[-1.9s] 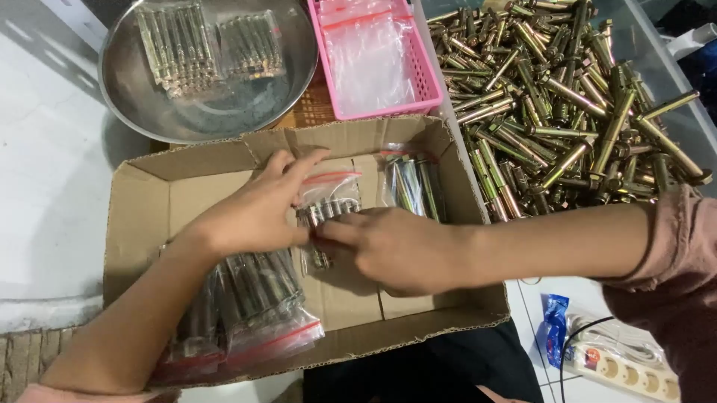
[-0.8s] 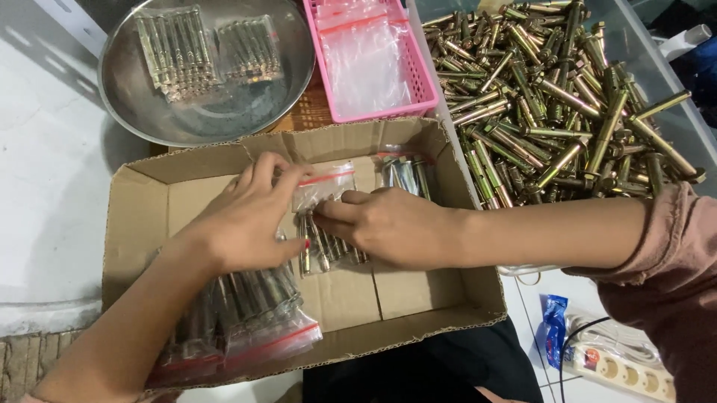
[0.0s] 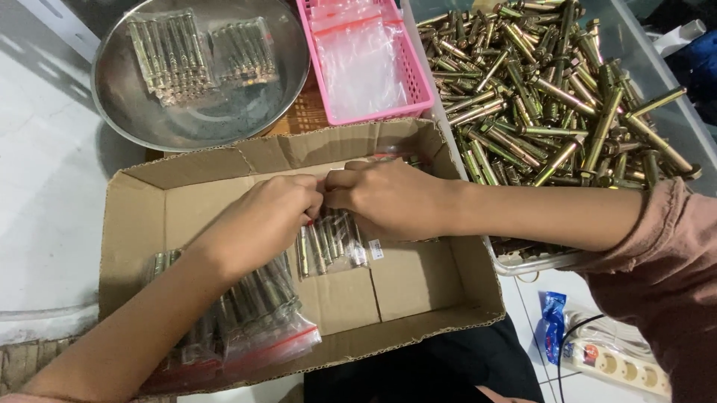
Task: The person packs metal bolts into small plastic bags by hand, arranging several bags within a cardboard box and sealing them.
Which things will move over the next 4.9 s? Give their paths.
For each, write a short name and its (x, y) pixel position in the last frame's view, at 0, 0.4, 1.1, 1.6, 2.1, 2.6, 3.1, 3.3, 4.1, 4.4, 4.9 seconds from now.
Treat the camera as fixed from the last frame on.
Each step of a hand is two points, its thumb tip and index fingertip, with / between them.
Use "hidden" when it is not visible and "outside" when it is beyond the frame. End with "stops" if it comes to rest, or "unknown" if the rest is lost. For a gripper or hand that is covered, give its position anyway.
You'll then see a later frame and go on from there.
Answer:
small clear zip bag of bolts: (329, 229) (331, 225) (328, 227) (324, 230) (336, 228) (336, 209) (355, 192) (356, 193) (356, 208) (361, 210) (363, 205)
left hand: (304, 216)/(304, 225) (303, 219)/(317, 191) (320, 238)/(317, 202) (330, 270)/(314, 200) (321, 237)/(318, 200) (345, 238)/(342, 210) (375, 214)/(366, 185) (358, 214)/(363, 185) (356, 222)/(355, 205) (361, 226)/(357, 201) (351, 225)/(357, 209)
right hand: (365, 209)/(336, 206) (346, 217)/(332, 199) (367, 214)/(340, 198) (345, 286)/(337, 203) (323, 238)/(313, 197) (372, 194)/(357, 199) (374, 216)/(363, 179) (382, 202)/(362, 180) (380, 227)/(360, 191) (382, 228)/(365, 193) (381, 224)/(361, 203)

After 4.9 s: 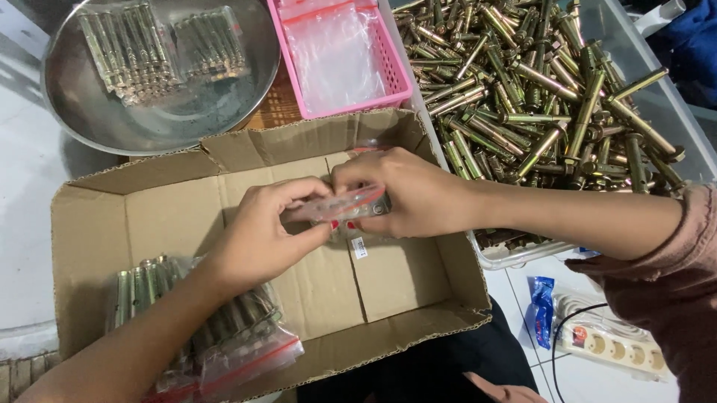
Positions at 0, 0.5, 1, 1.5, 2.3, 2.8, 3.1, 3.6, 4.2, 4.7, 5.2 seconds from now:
small clear zip bag of bolts: (339, 207) (336, 214) (336, 211) (338, 219) (349, 214) (349, 226) (342, 214) (338, 210) (333, 232) stops
left hand: (328, 228)/(334, 211) (310, 225)/(326, 215) (316, 228)/(324, 223) (322, 223)/(327, 223) (340, 224)/(342, 225) (319, 227)/(348, 226) (320, 231)/(338, 200) (297, 218)/(337, 196) (298, 214)/(309, 199) (310, 237)/(324, 206) (325, 247)/(319, 204)
right hand: (359, 226)/(337, 205) (359, 234)/(339, 206) (353, 223)/(336, 206) (353, 223)/(337, 206) (351, 228)/(343, 214) (357, 237)/(357, 227) (358, 218)/(352, 208) (367, 216)/(358, 204) (341, 211)/(339, 201) (341, 248)/(332, 220) (349, 248)/(338, 223)

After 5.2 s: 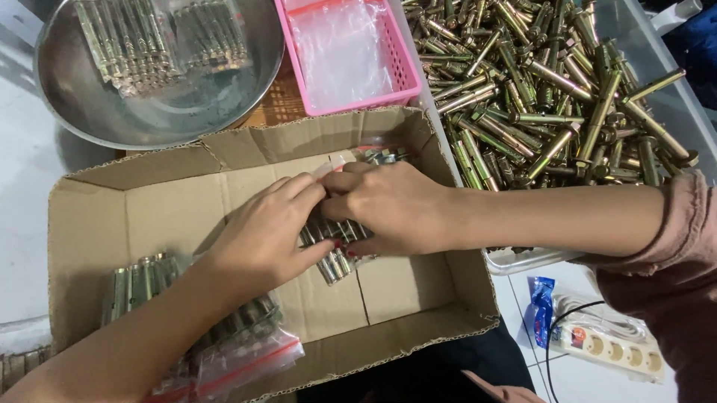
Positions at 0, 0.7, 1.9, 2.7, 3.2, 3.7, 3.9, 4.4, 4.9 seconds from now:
left hand: (330, 246)/(324, 201) (336, 265)/(315, 209) (314, 210)/(313, 189) (280, 202)/(298, 180) (308, 204)/(306, 194) (330, 218)/(313, 215) (334, 225)/(313, 216) (327, 228)/(313, 218) (320, 230)/(315, 218)
right hand: (354, 248)/(343, 222) (358, 242)/(322, 194) (338, 199)/(320, 180) (335, 188)/(334, 188) (342, 192)/(330, 196) (336, 211)/(326, 204) (334, 213)/(324, 202) (335, 213)/(322, 206) (336, 224)/(323, 214)

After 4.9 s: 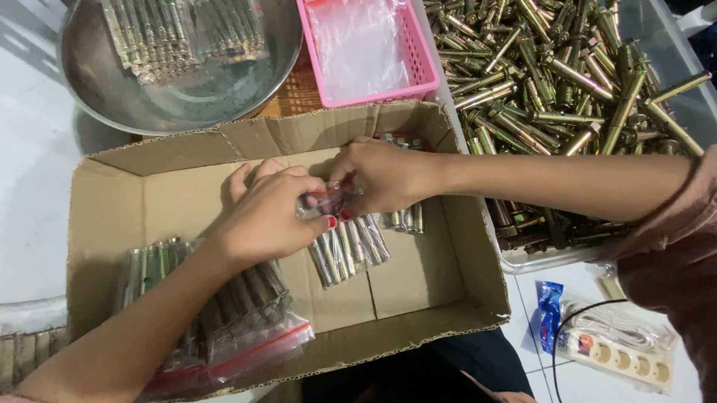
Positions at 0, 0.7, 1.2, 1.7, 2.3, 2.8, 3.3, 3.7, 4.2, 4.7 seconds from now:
left hand: (329, 224)/(324, 211) (324, 230)/(323, 202) (324, 228)/(328, 198) (341, 219)/(323, 212) (345, 211)/(326, 209) (342, 214)/(331, 211) (343, 213)/(333, 206) (332, 217)/(326, 209) (329, 223)/(326, 205) (332, 233)/(323, 214)
right hand: (345, 218)/(333, 207) (352, 207)/(335, 202) (352, 216)/(338, 199) (354, 213)/(337, 200) (351, 208)/(339, 198) (361, 212)/(355, 208) (353, 216)/(359, 207) (354, 216)/(352, 210) (355, 214)/(351, 210) (361, 216)/(355, 207)

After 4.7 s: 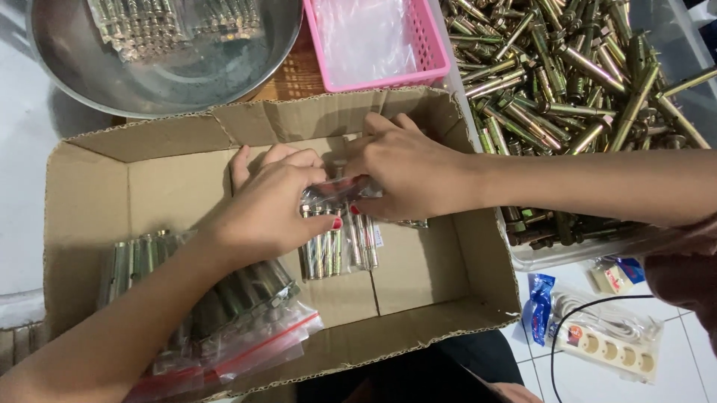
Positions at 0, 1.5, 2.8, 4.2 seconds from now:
small clear zip bag of bolts: (337, 226) (340, 236) (343, 228) (366, 223)
left hand: (335, 224)/(326, 204) (349, 234)/(318, 212) (314, 306)/(362, 249) (373, 321)/(368, 255)
right hand: (367, 207)/(361, 197) (361, 220)/(347, 211) (364, 224)/(367, 213) (398, 191)/(406, 176)

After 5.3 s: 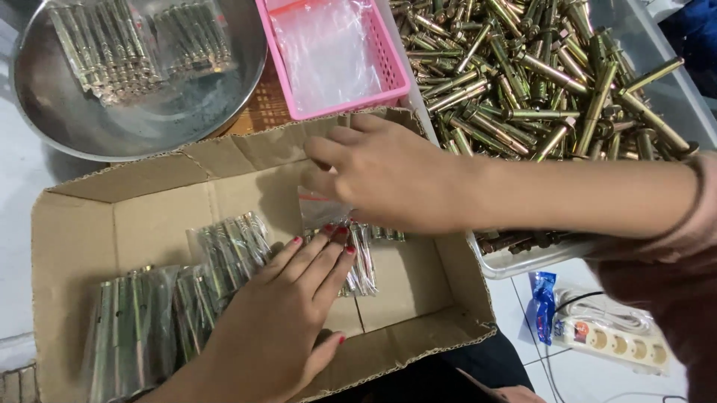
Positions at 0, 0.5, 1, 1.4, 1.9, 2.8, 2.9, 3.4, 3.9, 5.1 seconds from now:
left hand: (345, 338)/(350, 251) (326, 338)/(345, 258) (310, 336)/(336, 285) (320, 324)/(323, 272) (316, 329)/(334, 291) (326, 322)/(336, 293) (325, 321)/(335, 294) (332, 322)/(342, 273) (324, 327)/(349, 263) (318, 341)/(320, 291)
right hand: (364, 187)/(307, 186) (394, 260)/(354, 266) (420, 281)/(362, 289) (389, 280)/(356, 288) (391, 281)/(362, 286) (383, 278)/(355, 285) (384, 282)/(368, 285) (388, 223)/(358, 228) (381, 233)/(353, 226) (341, 213)/(312, 235)

